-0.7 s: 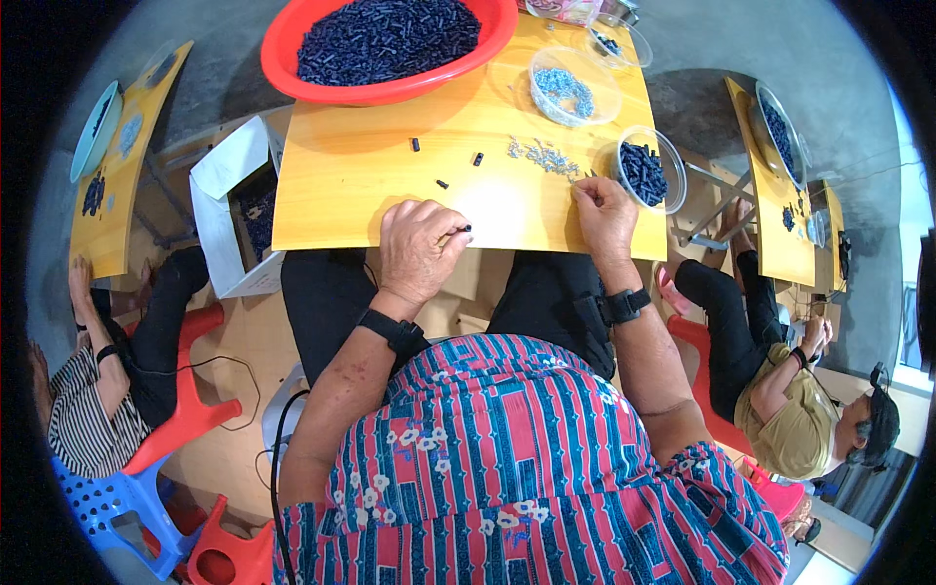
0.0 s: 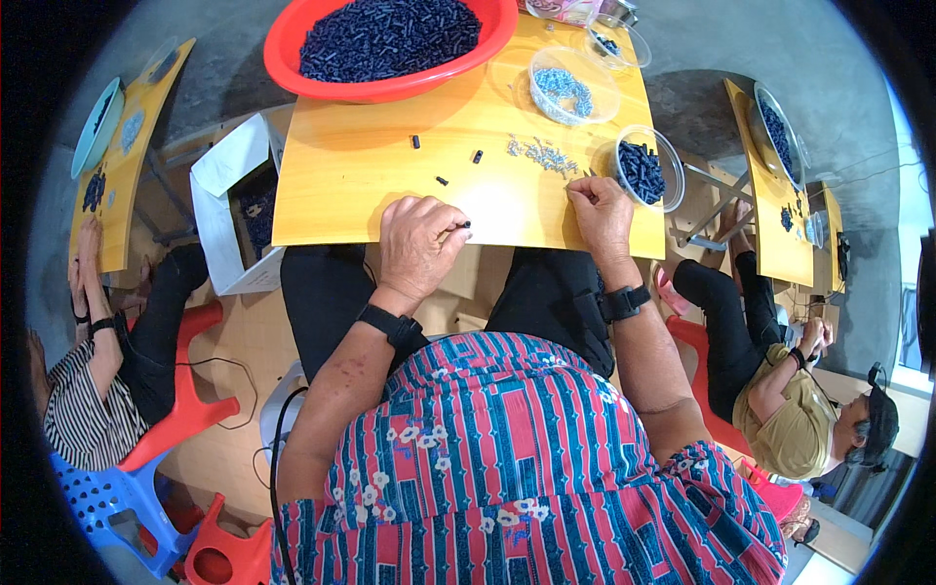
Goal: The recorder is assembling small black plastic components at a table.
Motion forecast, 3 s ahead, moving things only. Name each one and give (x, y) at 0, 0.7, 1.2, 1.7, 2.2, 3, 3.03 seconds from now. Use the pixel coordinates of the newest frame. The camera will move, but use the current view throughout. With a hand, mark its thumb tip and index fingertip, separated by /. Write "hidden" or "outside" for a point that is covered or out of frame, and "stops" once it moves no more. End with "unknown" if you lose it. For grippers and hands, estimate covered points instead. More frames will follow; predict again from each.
right hand: (576, 190)/(576, 191) (566, 198)/(562, 197) (554, 197)/(559, 201) (556, 195)/(550, 196) (551, 194)/(550, 194) (517, 193)/(509, 189) (515, 195)/(507, 190)

